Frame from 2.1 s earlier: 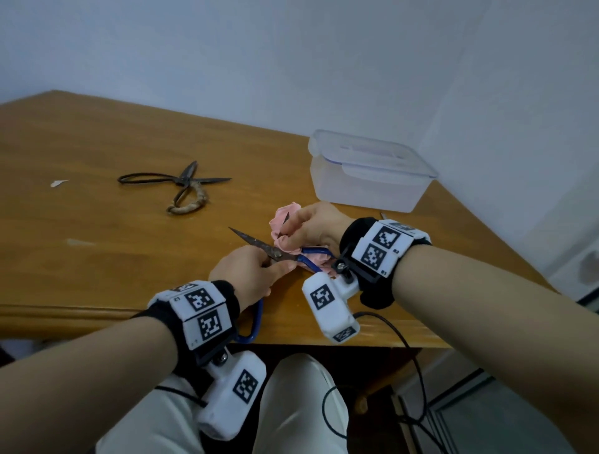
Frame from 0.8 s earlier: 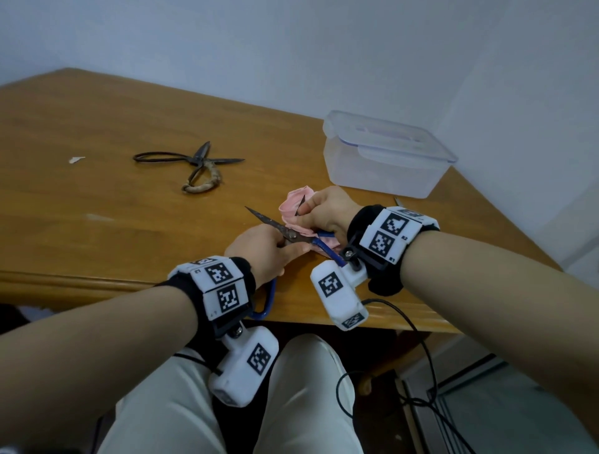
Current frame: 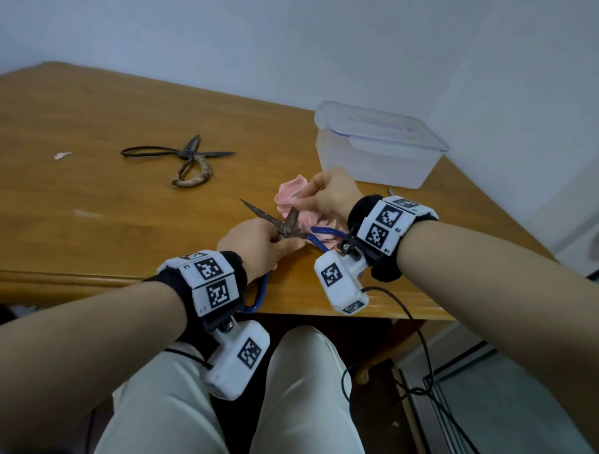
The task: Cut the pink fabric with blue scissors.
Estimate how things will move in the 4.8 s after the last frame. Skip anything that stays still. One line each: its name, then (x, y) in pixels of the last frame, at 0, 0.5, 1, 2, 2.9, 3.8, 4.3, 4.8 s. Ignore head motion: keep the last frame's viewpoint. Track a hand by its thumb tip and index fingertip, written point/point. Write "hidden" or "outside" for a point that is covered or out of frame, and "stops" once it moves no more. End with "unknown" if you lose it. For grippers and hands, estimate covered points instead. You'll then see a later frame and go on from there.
pink fabric: (301, 210) (295, 206) (307, 214) (306, 214) (308, 208) (310, 196) (307, 206) (322, 204)
left hand: (304, 234)/(277, 256) (302, 233)/(282, 251) (303, 236)/(279, 252) (302, 233)/(287, 248) (304, 234)/(284, 251) (304, 235)/(279, 254) (304, 235)/(274, 255) (305, 233)/(284, 253)
right hand: (289, 206)/(298, 202) (285, 218)/(284, 217) (290, 202)/(290, 205) (290, 218)/(289, 213) (298, 190)/(300, 189) (311, 175)/(316, 171) (285, 209)/(302, 205) (321, 190)/(322, 185)

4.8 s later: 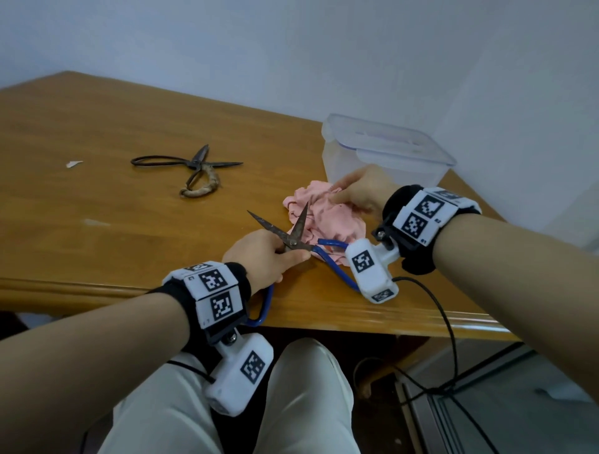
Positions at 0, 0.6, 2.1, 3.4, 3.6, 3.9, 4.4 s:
blue-handled scissors: (293, 242) (293, 243) (291, 215) (278, 236) (274, 227) (274, 226) (271, 233)
pink fabric: (328, 216) (326, 212) (323, 219) (328, 214) (341, 209) (337, 221) (319, 245)
left hand: (311, 246)/(290, 266) (311, 247)/(286, 269) (306, 225)/(266, 170) (280, 267)/(270, 253) (287, 263)/(276, 255) (286, 250)/(280, 246) (283, 242)/(287, 249)
right hand: (327, 203)/(329, 197) (336, 172)/(332, 171) (325, 195)/(327, 200) (350, 168)/(352, 156) (376, 159)/(373, 159) (336, 167)/(348, 167) (280, 232)/(279, 222)

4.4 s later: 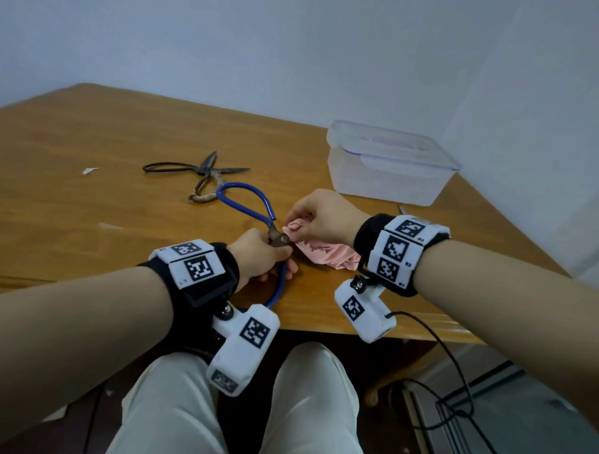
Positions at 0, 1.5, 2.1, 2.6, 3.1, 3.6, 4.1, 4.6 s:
right hand: (285, 236)/(284, 226) (287, 229)/(291, 229) (292, 224)/(295, 223) (293, 228)/(294, 226) (287, 235)/(292, 232) (287, 245)/(292, 239) (289, 238)/(286, 234) (285, 228)/(295, 230)

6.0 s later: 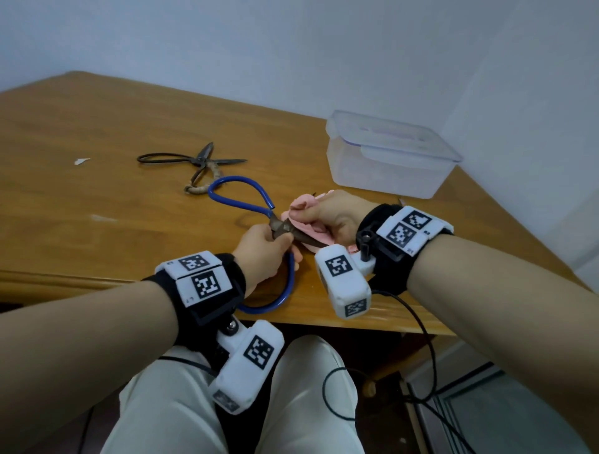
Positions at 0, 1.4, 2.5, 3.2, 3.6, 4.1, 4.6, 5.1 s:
pink fabric: (311, 222) (326, 230) (328, 233) (329, 233) (330, 224) (331, 234) (329, 228) (322, 235)
right hand: (286, 220)/(291, 219) (302, 198)/(307, 199) (299, 208)/(295, 205) (314, 201)/(303, 203) (346, 196)/(340, 197) (305, 204)/(304, 206) (328, 194)/(322, 196) (296, 221)/(282, 198)

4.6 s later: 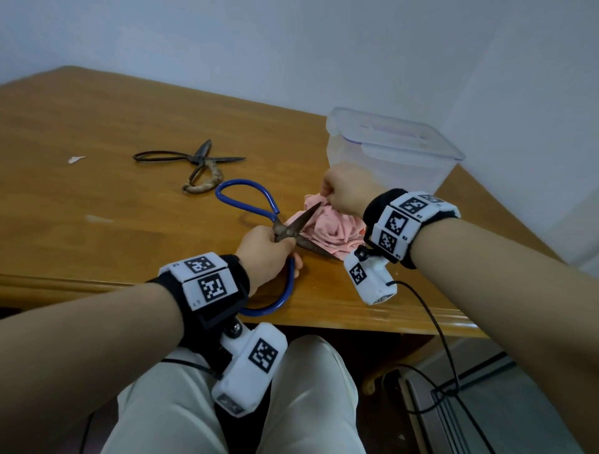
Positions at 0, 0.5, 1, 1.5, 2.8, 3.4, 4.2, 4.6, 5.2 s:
pink fabric: (330, 227) (324, 236) (328, 238) (331, 238) (330, 235) (332, 225) (331, 230) (332, 240) (337, 220)
right hand: (329, 193)/(323, 195) (297, 221)/(283, 197) (296, 213)/(295, 210) (300, 220)/(295, 213) (303, 219)/(303, 210) (328, 194)/(323, 183) (325, 199)/(314, 203) (310, 217)/(295, 214) (344, 187)/(331, 185)

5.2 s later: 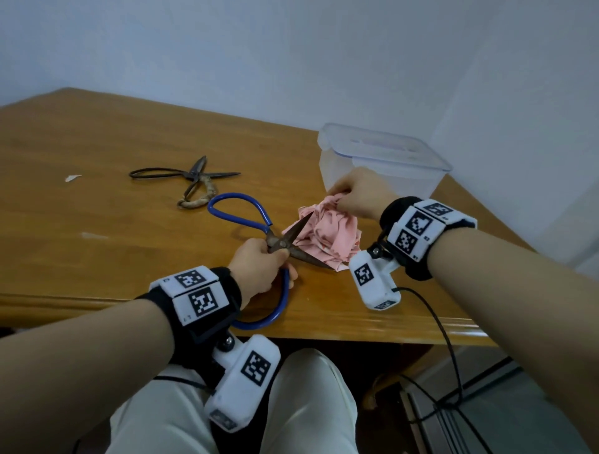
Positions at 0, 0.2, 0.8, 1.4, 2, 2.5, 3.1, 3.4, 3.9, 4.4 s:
blue-handled scissors: (276, 242) (273, 231) (266, 239) (268, 243) (270, 246) (273, 242) (272, 242) (269, 243) (272, 243) (275, 217)
pink fabric: (329, 232) (330, 228) (312, 249) (319, 260) (312, 255) (325, 255) (321, 255) (315, 260) (327, 260) (331, 238)
left hand: (285, 248)/(288, 256) (281, 236)/(285, 242) (277, 246)/(284, 250) (279, 249)/(282, 253) (280, 249)/(282, 256) (281, 247)/(284, 254) (281, 248)/(285, 256) (280, 249)/(284, 256) (280, 249)/(285, 256) (281, 225)/(288, 235)
right hand: (336, 199)/(323, 198) (333, 191)/(329, 191) (281, 237)/(269, 221) (277, 239)/(282, 239) (277, 234)/(272, 233) (296, 234)/(300, 230) (289, 229)/(294, 227) (280, 240)/(282, 237) (290, 233)/(294, 231) (312, 207)/(323, 212)

